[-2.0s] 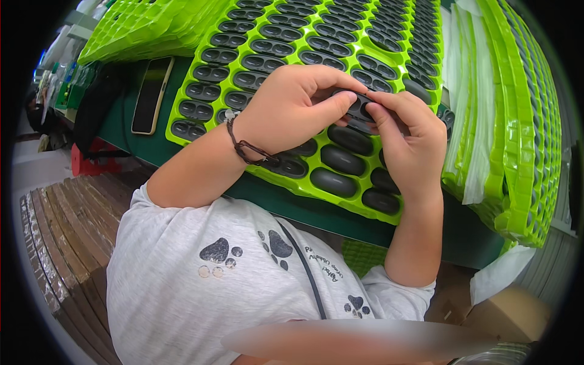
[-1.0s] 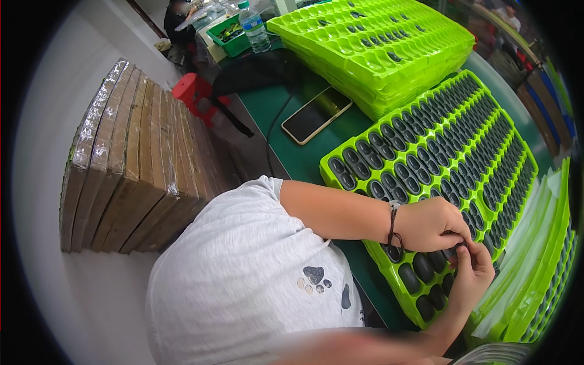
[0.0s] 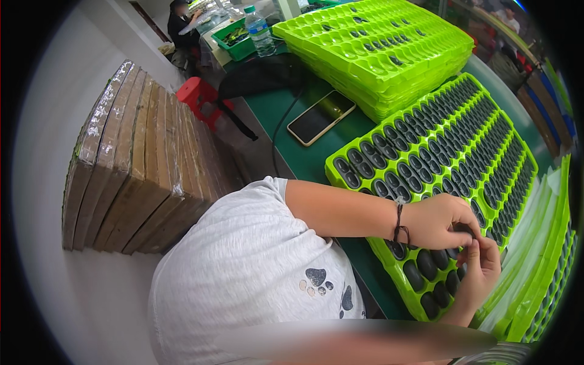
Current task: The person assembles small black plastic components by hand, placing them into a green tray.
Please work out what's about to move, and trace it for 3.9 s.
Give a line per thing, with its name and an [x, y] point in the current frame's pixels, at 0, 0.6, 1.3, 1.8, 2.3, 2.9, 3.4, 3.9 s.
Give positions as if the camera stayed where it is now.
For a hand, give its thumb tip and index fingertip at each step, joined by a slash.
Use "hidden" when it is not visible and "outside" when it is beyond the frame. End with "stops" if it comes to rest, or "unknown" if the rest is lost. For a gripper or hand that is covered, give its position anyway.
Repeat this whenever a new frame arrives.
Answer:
black oval case lid with insert: [465, 239] [491, 204] [486, 213] stops
black oval shell: hidden [460, 230] [460, 230] [462, 234] [451, 255] [452, 261] [458, 253] [457, 254]
black two-cavity insert: hidden hidden [493, 270] [480, 284] [487, 265] [476, 268] [452, 260] [453, 256]
left hand: [466, 239]/[475, 234] [486, 203]/[491, 202] [486, 190]/[492, 187] [452, 231]/[459, 227] [437, 262]/[449, 252] [445, 268]/[462, 256] [456, 245]/[469, 245] [453, 251]/[464, 248]
right hand: [476, 241]/[474, 240] [501, 259]/[515, 240] [473, 273]/[483, 272] [479, 274]/[490, 274] [486, 280]/[492, 276] [484, 282]/[485, 271] [458, 269]/[468, 259] [461, 259]/[470, 255]

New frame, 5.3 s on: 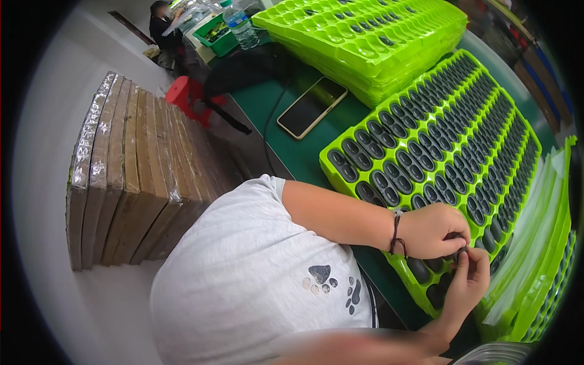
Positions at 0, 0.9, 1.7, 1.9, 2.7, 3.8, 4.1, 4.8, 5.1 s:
black oval shell: [459, 248] [458, 253] [468, 244] [467, 242] [464, 207] [467, 219] stops
black two-cavity insert: [459, 248] [457, 253] [468, 245] [467, 242] [464, 208] [467, 219] stops
left hand: [460, 247]/[464, 243] [460, 246]/[465, 245] [468, 247]/[474, 242] [467, 251]/[472, 243] [464, 197]/[469, 195] [467, 208]/[472, 194] [423, 222]/[428, 217] [408, 242]/[426, 234] [397, 217]/[409, 212]
right hand: [464, 256]/[465, 253] [464, 258]/[466, 250] [474, 254]/[478, 244] [473, 256]/[475, 248] [473, 295]/[483, 282] [464, 291]/[470, 286] [464, 290]/[472, 284] [464, 294]/[473, 288] [467, 296]/[475, 292]

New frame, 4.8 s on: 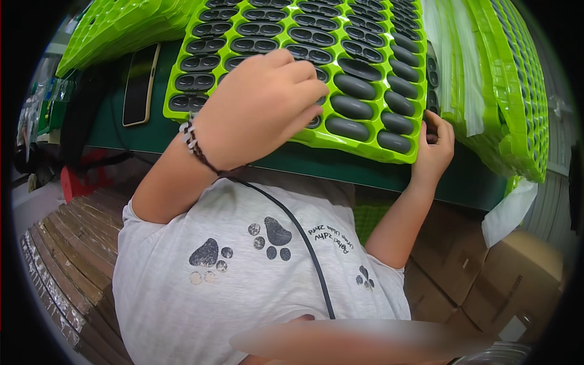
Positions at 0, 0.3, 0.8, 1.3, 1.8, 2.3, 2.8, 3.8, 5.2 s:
black oval shell: [360, 69] [360, 69] [360, 69] [360, 69] [360, 69] [367, 72] [383, 95] [336, 98] [349, 119]
black two-cavity insert: hidden hidden hidden hidden [428, 114] [431, 111] [451, 141] [346, 152] [347, 122]
left hand: [310, 115]/[323, 92] [281, 102]/[288, 87] [280, 94]/[295, 80] [283, 98]/[288, 87] [314, 93]/[314, 79] [345, 73]/[346, 70] [354, 93]/[360, 87] [355, 115]/[344, 102] [347, 122]/[364, 113]
right hand: [424, 125]/[428, 115] [429, 125]/[433, 116] [424, 122]/[426, 116] [421, 123]/[424, 119] [431, 124]/[434, 121] [436, 125]/[441, 117] [448, 148]/[445, 131] [363, 158]/[376, 146] [356, 134]/[365, 119]

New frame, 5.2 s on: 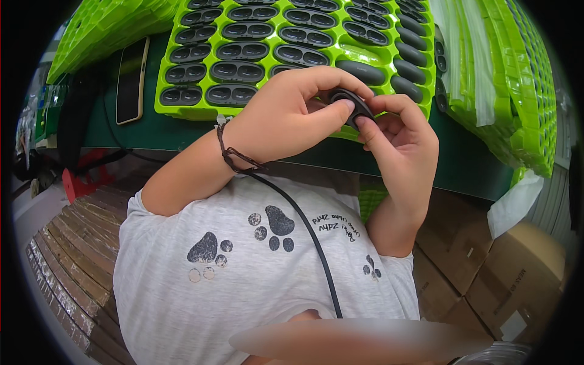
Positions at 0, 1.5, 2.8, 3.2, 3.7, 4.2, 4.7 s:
black oval shell: [352, 107] [366, 55] stops
black two-cavity insert: [350, 109] [366, 55] stops
black oval shell: [360, 72] [360, 72] [371, 75] [402, 69] [391, 96] [378, 107] [373, 105]
black two-cavity insert: hidden [442, 95] [439, 113] [469, 129] [409, 114] [375, 109] [371, 106]
left hand: [350, 110]/[369, 100] [366, 41]/[360, 36] [358, 79]/[362, 61] [377, 70]/[388, 56] [383, 89]/[405, 59] [374, 105]/[395, 95] [370, 99]/[388, 93]
right hand: [361, 123]/[369, 106] [448, 103]/[450, 95] [442, 120]/[447, 113] [464, 138]/[462, 115] [411, 121]/[410, 97] [381, 113]/[396, 102] [382, 108]/[388, 103]

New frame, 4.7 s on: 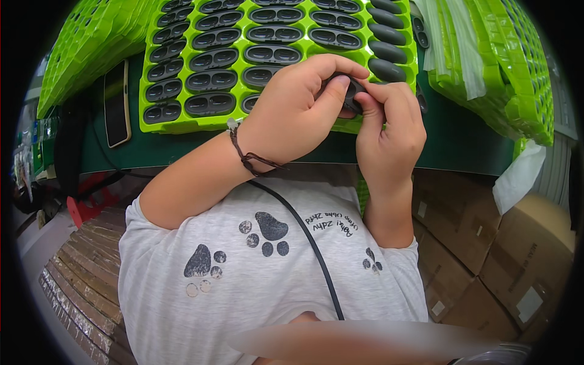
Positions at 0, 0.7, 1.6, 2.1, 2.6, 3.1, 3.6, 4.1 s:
black oval shell: [349, 91] [355, 85] [352, 87] [353, 71] [347, 98] [345, 95] [353, 106] [352, 109]
black two-cavity insert: [349, 93] [353, 87] [350, 90] [357, 74] [357, 106] [354, 108] hidden hidden
left hand: [346, 85]/[366, 77] [351, 80]/[360, 68] [339, 79]/[356, 68] [341, 66]/[366, 63] [347, 95]/[368, 57] [341, 94]/[363, 53] [354, 116]/[355, 77] [361, 138]/[362, 100]
right hand: [361, 93]/[367, 87] [361, 97]/[366, 87] [358, 92]/[360, 84] [346, 92]/[374, 60] [335, 92]/[347, 84] [322, 87]/[341, 81] [343, 123]/[360, 98] [346, 134]/[364, 97]

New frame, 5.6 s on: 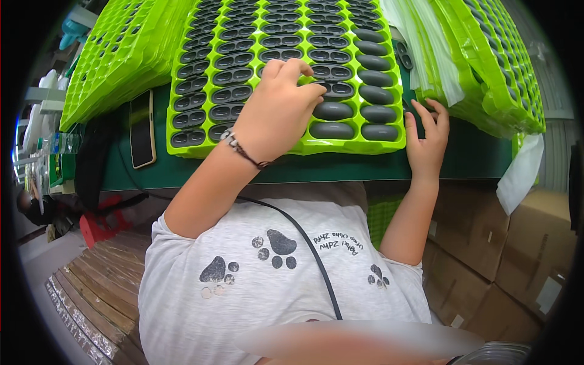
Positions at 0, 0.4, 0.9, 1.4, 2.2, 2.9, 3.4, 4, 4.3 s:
black oval shell: [332, 110] [336, 111] [349, 113] [336, 125] [333, 133] [331, 131] [333, 131] [328, 97] [337, 109]
black two-cavity insert: [413, 114] [412, 116] [413, 104] [398, 116] [328, 145] [331, 135] [333, 134] [328, 97] [337, 109]
left hand: [317, 103]/[321, 93] [325, 124]/[327, 104] [332, 123]/[345, 114] [336, 145]/[336, 103] [323, 123]/[338, 121] [332, 136]/[342, 122] [331, 130]/[342, 120] [326, 99]/[334, 91] [324, 103]/[328, 90]
right hand: [412, 118]/[416, 105] [407, 120]/[415, 110] [416, 116]/[417, 111] [414, 124]/[389, 106] [341, 141]/[356, 130] [343, 135]/[350, 127] [346, 129]/[353, 133] [420, 88]/[413, 75] [401, 77]/[402, 61]

